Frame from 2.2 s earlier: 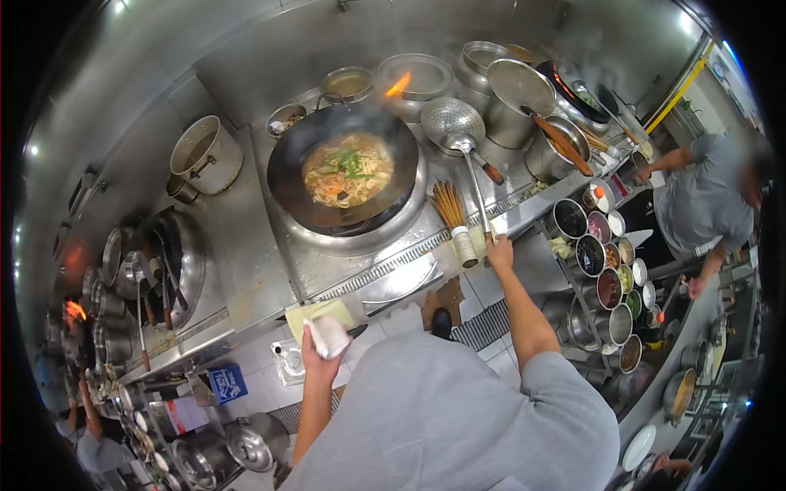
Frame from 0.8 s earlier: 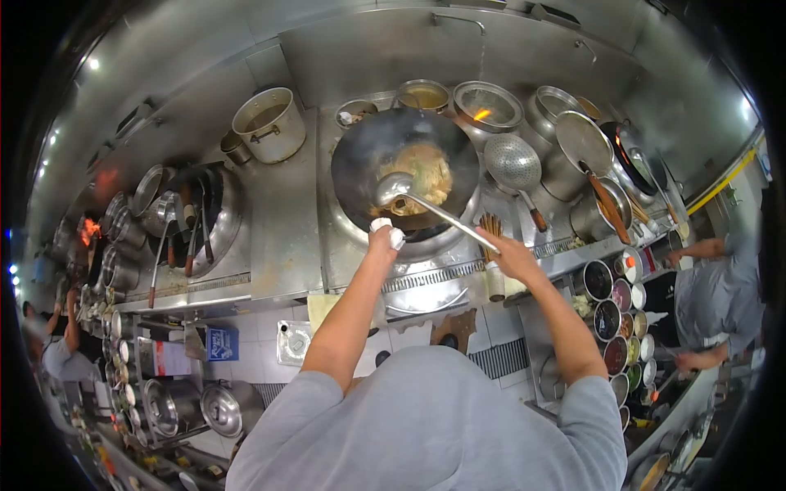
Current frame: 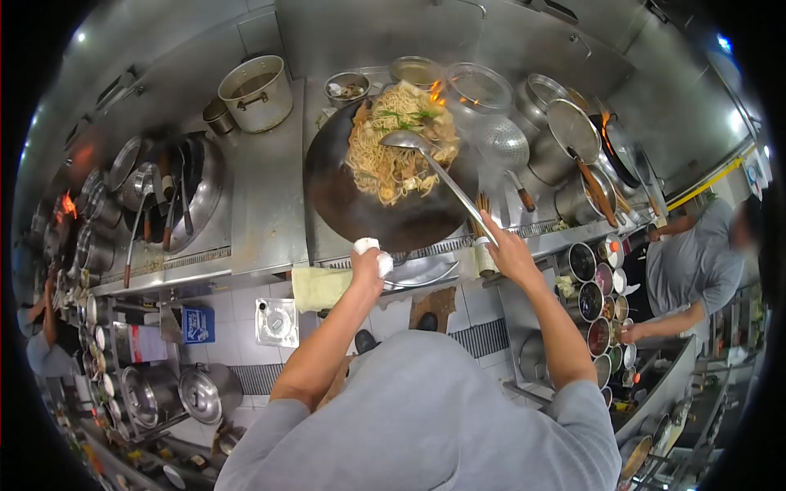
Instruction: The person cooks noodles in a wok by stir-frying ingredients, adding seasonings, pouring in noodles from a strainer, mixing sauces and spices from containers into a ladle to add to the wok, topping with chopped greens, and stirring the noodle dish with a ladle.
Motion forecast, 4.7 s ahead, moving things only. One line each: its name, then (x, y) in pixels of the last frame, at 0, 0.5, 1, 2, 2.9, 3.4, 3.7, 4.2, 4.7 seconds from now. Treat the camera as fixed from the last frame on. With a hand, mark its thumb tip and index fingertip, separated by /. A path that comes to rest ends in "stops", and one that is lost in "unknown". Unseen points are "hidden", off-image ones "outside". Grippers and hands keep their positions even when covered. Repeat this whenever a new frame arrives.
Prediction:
black wok with noodles: (391, 176) (395, 147) (395, 142) (395, 154) (391, 171) (396, 149) stops
long steel ladle: (447, 182) (425, 179) (446, 171) (435, 201) (456, 185) (513, 174) (496, 181) (449, 160) (524, 118)
white cloth: (375, 255) (374, 220) (331, 284) (379, 210) (380, 256) (380, 205) (349, 249) (324, 316) (326, 368)
left hand: (381, 235)/(377, 224) (360, 199)/(376, 206) (315, 266)/(333, 263) (380, 197)/(379, 196) (383, 238)/(377, 228) (381, 192)/(379, 191) (342, 228)/(357, 230) (312, 302)/(323, 294) (333, 369)/(322, 357)
right hand: (490, 242)/(485, 207) (470, 228)/(459, 198) (506, 214)/(486, 186) (490, 249)/(482, 218) (512, 243)/(505, 210) (568, 201)/(546, 175) (558, 212)/(540, 187) (472, 220)/(477, 193) (513, 141)/(523, 130)

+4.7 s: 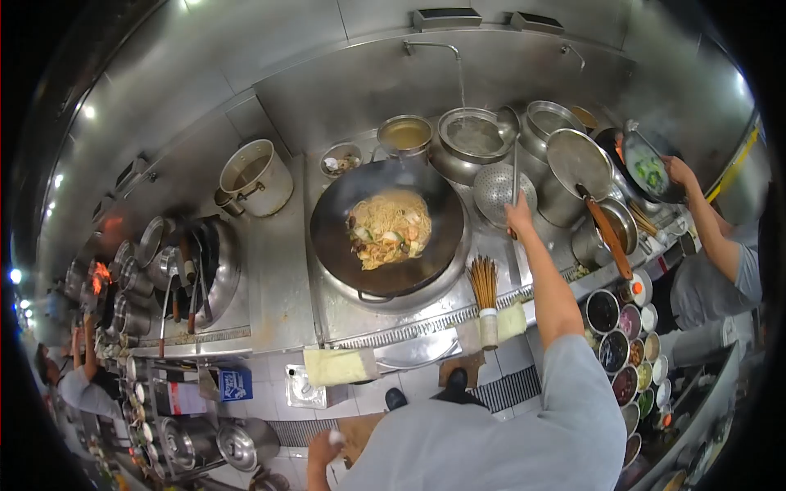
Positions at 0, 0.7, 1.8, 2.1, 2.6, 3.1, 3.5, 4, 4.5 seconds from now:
black wok with noodles: (387, 228) (387, 228) (387, 228) (387, 228) (387, 228) (387, 228) (384, 234) (376, 251) (380, 237)
long steel ladle: (515, 172) (524, 210) (524, 271) (471, 258) (409, 220) (461, 253) (410, 294) (422, 268) (418, 297)
white cloth: (335, 438) (356, 436) (367, 486) (349, 474) (323, 432) (352, 329) (374, 297) (364, 322) (369, 297)
left hand: (341, 439)/(332, 429) (365, 439)/(362, 434) (372, 487)/(370, 484) (341, 466)/(347, 460) (313, 424)/(323, 415) (333, 314)/(356, 313) (372, 284)/(374, 280) (362, 317)/(362, 308) (366, 284)/(369, 283)
right hand: (505, 202)/(516, 185) (526, 205)/(531, 209) (530, 335)/(539, 315) (477, 303)/(479, 288) (414, 263)/(416, 239) (487, 318)/(481, 287) (442, 354)/(442, 318) (451, 322)/(449, 294) (470, 347)/(466, 342)

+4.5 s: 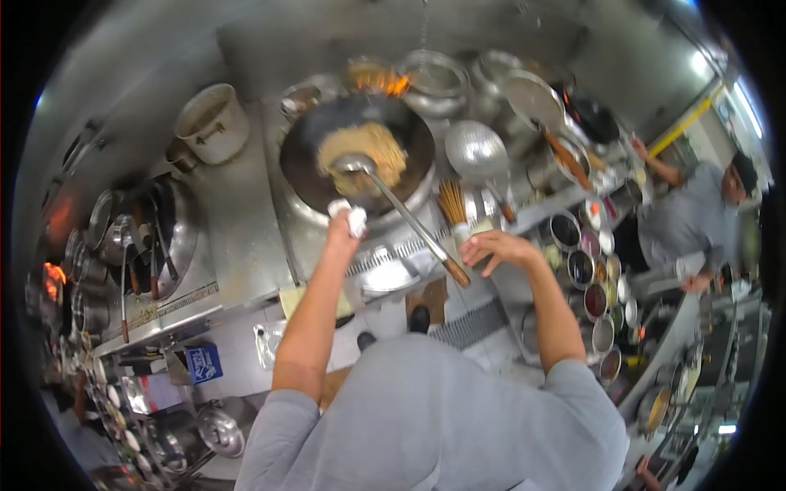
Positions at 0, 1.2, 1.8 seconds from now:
long steel ladle: (400, 211) (394, 198) (403, 174)
white cloth: (350, 217) (321, 313) (353, 210)
left hand: (346, 203)/(349, 203) (311, 300)/(314, 296) (347, 195)/(352, 195)
right hand: (468, 243)/(459, 244) (428, 239)/(424, 221) (446, 206)/(436, 177)

